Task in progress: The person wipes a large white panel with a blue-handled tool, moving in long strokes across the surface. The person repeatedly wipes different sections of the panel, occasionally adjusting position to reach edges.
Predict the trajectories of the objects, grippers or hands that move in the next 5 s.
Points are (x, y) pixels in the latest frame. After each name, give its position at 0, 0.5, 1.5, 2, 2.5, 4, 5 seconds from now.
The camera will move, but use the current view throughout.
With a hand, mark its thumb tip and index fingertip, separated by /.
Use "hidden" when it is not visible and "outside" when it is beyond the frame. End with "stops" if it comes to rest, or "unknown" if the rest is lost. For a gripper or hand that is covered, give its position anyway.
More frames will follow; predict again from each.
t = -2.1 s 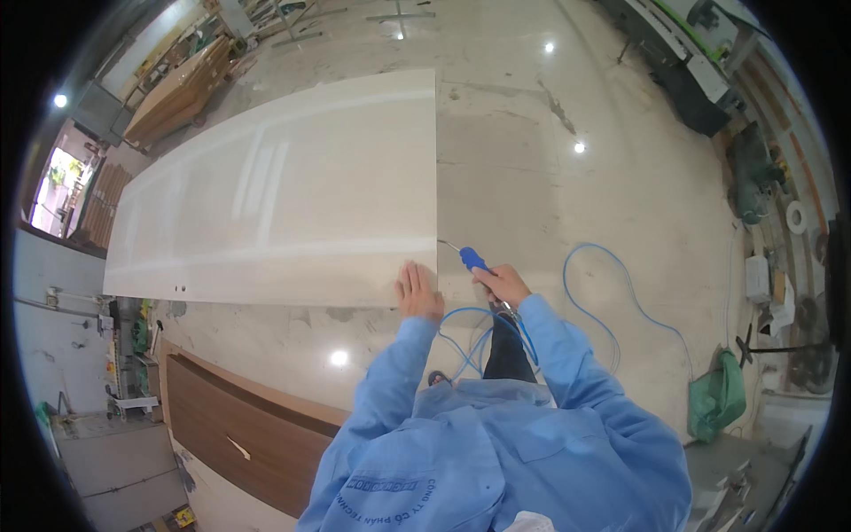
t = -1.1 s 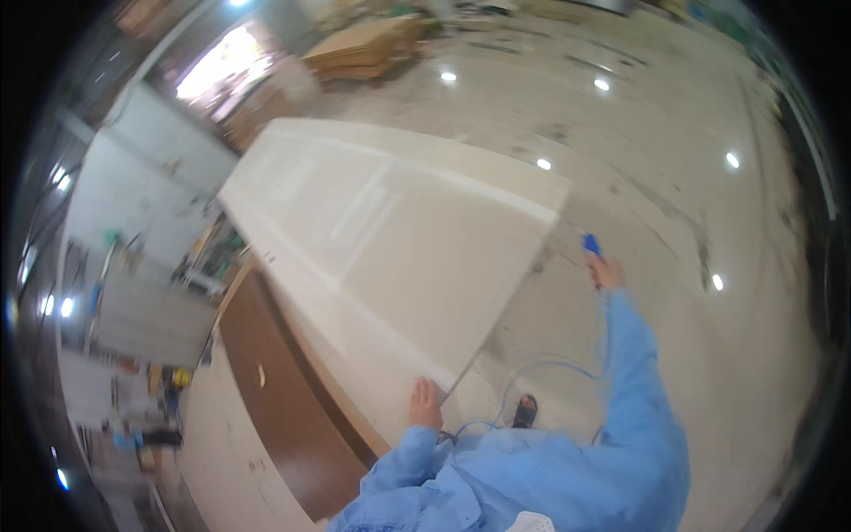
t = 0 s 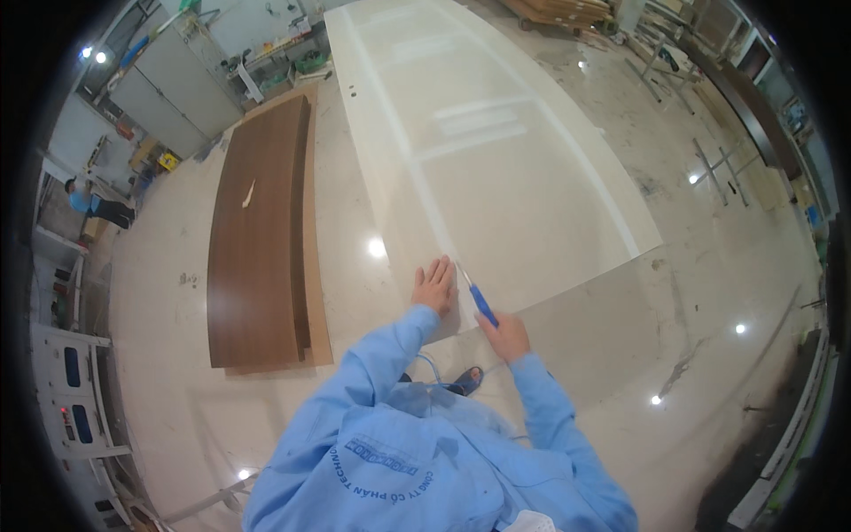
blue air blow gun: (481, 302) (464, 308) (467, 215) (513, 166) (469, 163) (414, 151) (473, 132)
blue air hose: (431, 363) (406, 352) (432, 329) (405, 302) (403, 246) (340, 256) (374, 215)
left hand: (455, 291)/(451, 263) (424, 308)/(421, 280) (307, 363)/(310, 365) (292, 327)/(290, 325) (394, 282)/(401, 297) (279, 260)/(280, 260) (310, 184)/(310, 184)
right hand: (478, 319)/(489, 328) (461, 314)/(471, 321) (466, 220)/(475, 235) (502, 163)/(501, 179) (464, 159)/(452, 176) (393, 158)/(394, 173) (464, 133)/(468, 151)

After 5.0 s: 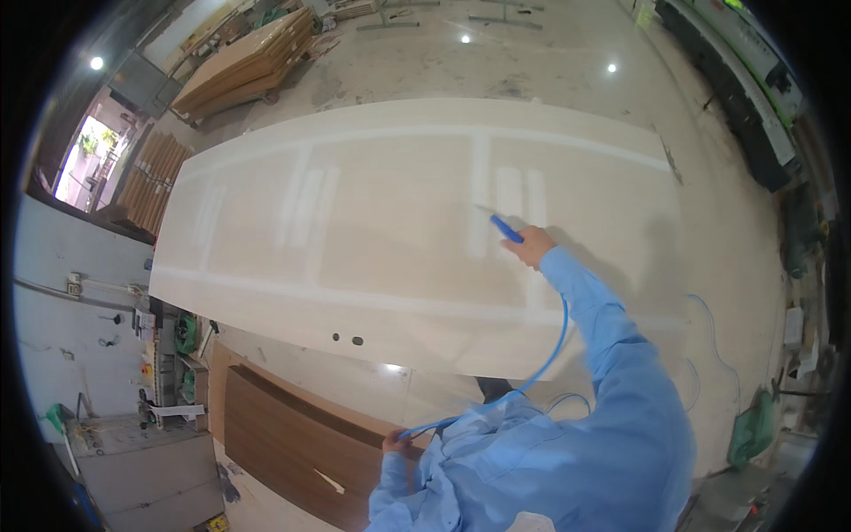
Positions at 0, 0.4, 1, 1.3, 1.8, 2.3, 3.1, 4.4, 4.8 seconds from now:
blue air blow gun: (507, 229) (523, 151) (383, 159) (345, 225) (357, 256) (395, 320) (448, 362) (533, 373) (567, 396)
blue air hose: (532, 380) (490, 322) (414, 314) (449, 357) (481, 369) (426, 403) (430, 416) (504, 389) (516, 381)
left hand: (409, 431)/(406, 430) (413, 422)/(410, 420) (399, 426)/(397, 425) (401, 428)/(401, 428) (408, 421)/(406, 422) (410, 400)/(406, 401) (429, 430)/(426, 420) (462, 419)/(461, 402) (401, 513)/(457, 474)
right hand: (507, 240)/(523, 248) (515, 160)/(532, 166) (376, 173)/(395, 169) (349, 240)/(365, 232) (362, 257)/(377, 251) (405, 331)/(419, 327) (463, 342)/(467, 340) (559, 369)/(561, 359) (574, 376)/(569, 370)

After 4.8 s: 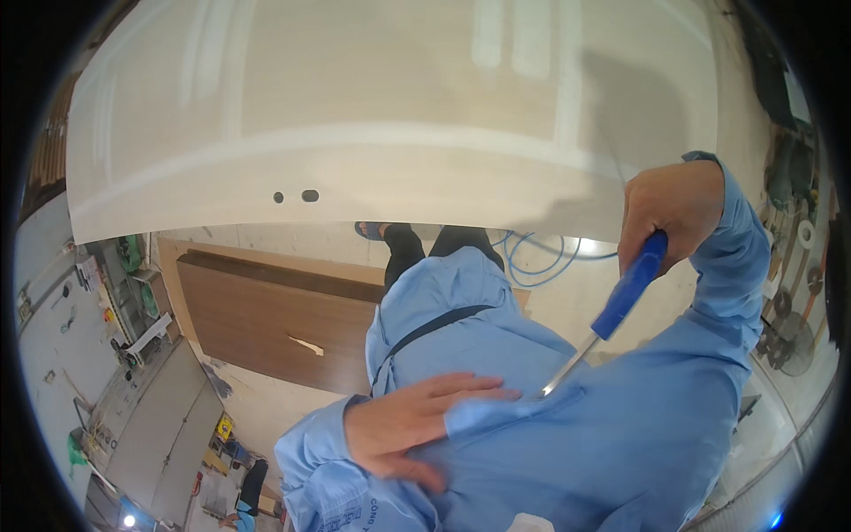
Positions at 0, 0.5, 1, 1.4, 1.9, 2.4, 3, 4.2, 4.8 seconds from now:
blue air blow gun: (629, 289) (507, 251) (510, 266) (561, 256) (399, 276) (361, 277) (313, 125) (132, 195) (92, 199)
blue air hose: (558, 253) (644, 254) (621, 251) (480, 236) (461, 225) (338, 294) (353, 229) (191, 208) (119, 218)
left hand: (446, 485)/(503, 409) (441, 417)/(474, 358) (448, 324)/(461, 301) (425, 298)/(434, 294) (418, 312)/(417, 311) (350, 312)/(362, 295) (298, 516)/(299, 502) (149, 210)/(138, 208) (106, 217)/(98, 219)
right hand: (641, 263)/(633, 252) (539, 253)/(539, 253) (525, 275)/(528, 271) (568, 270)/(568, 259) (410, 273)/(415, 268) (366, 289)/(370, 274) (319, 162)/(350, 136) (135, 211)/(148, 191) (96, 211)/(103, 200)

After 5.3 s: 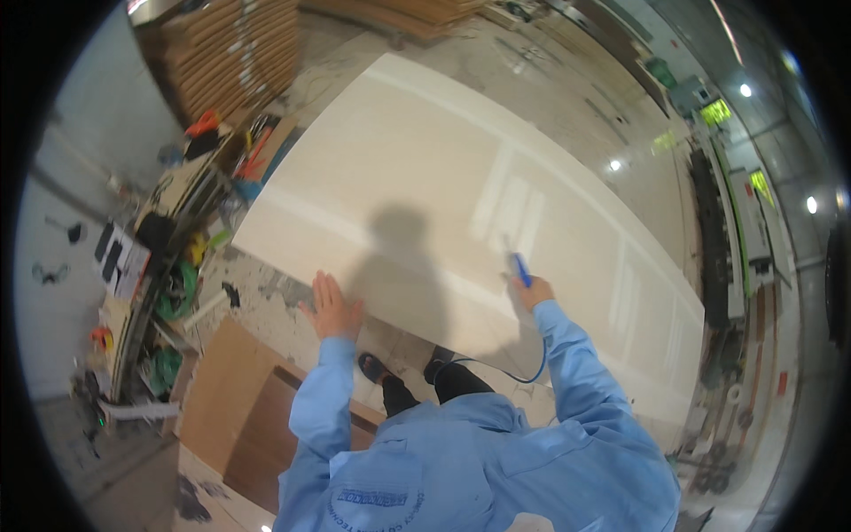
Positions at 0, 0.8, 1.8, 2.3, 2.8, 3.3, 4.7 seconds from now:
blue air blow gun: (521, 270) (494, 166) (356, 155) (382, 90) (426, 98) (512, 154) (532, 222)
blue air hose: (521, 379) (479, 301) (429, 274) (422, 243) (440, 270) (482, 310) (513, 357)
left hand: (358, 303)/(328, 275) (357, 306)/(318, 279) (300, 239)/(267, 219) (307, 252)/(271, 220) (305, 254)/(272, 222) (299, 258)/(278, 219) (436, 269)/(443, 234)
right hand: (505, 282)/(515, 289) (477, 168)/(484, 186) (346, 166)/(368, 182) (376, 88)/(394, 114) (423, 98)/(437, 123) (504, 151)/(514, 173) (516, 226)/(519, 242)

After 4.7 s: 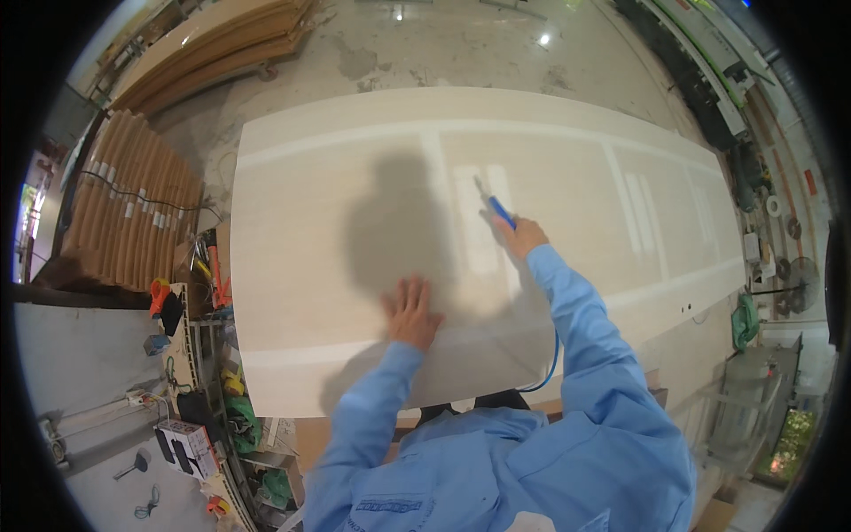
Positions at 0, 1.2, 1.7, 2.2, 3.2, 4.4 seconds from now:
blue air blow gun: (503, 211) (535, 224) (558, 335) (599, 348) (490, 372) (480, 375)
blue air hose: (551, 370) (607, 346) (602, 366) (576, 404) (515, 407) (481, 403)
left hand: (435, 316)/(420, 280) (475, 266)/(456, 239) (496, 341)/(493, 306) (461, 368)/(453, 334) (440, 362)/(419, 338) (362, 360)/(339, 347)
right hand: (488, 231)/(501, 237) (535, 238)/(542, 250) (566, 333)/(572, 336) (603, 356)/(604, 367) (492, 387)/(507, 382) (482, 390)/(498, 383)

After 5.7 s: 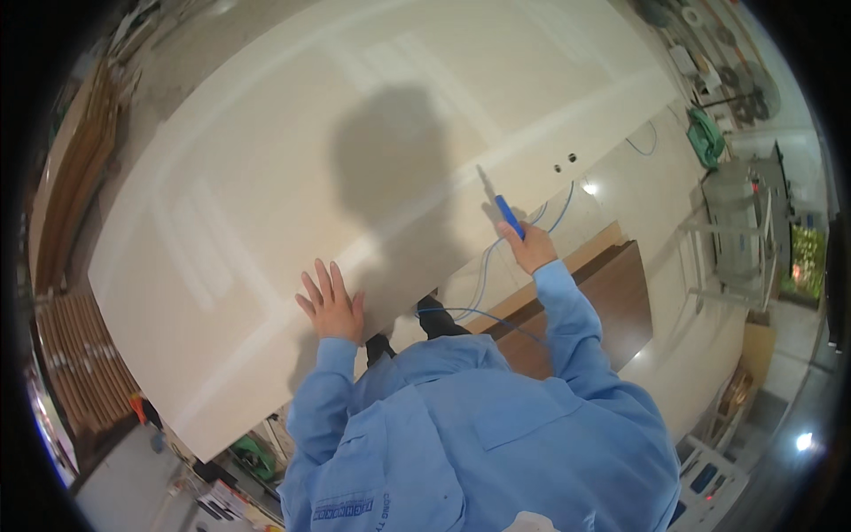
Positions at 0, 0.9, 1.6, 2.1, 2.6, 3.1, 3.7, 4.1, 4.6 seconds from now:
blue air blow gun: (509, 217) (365, 95) (501, 143) (250, 128) (167, 201) (179, 148) (514, 11) (596, 111) (621, 155)
blue air hose: (485, 314) (486, 287) (516, 281) (445, 291) (395, 290) (383, 257) (514, 225) (593, 194) (600, 189)
left hand: (359, 294)/(333, 265) (381, 278)/(358, 242) (398, 290)/(379, 251) (406, 289)/(387, 251) (414, 273)/(391, 242) (413, 273)/(393, 245) (396, 270)/(358, 238) (400, 218)/(367, 187) (528, 156)/(525, 124)
right hand: (488, 231)/(504, 239) (356, 104)/(386, 114) (490, 146)/(502, 170) (250, 132)/(282, 124) (161, 214)/(189, 196) (174, 163)/(205, 148) (502, 8)/(520, 27) (588, 109)/(592, 123) (611, 153)/(609, 172)

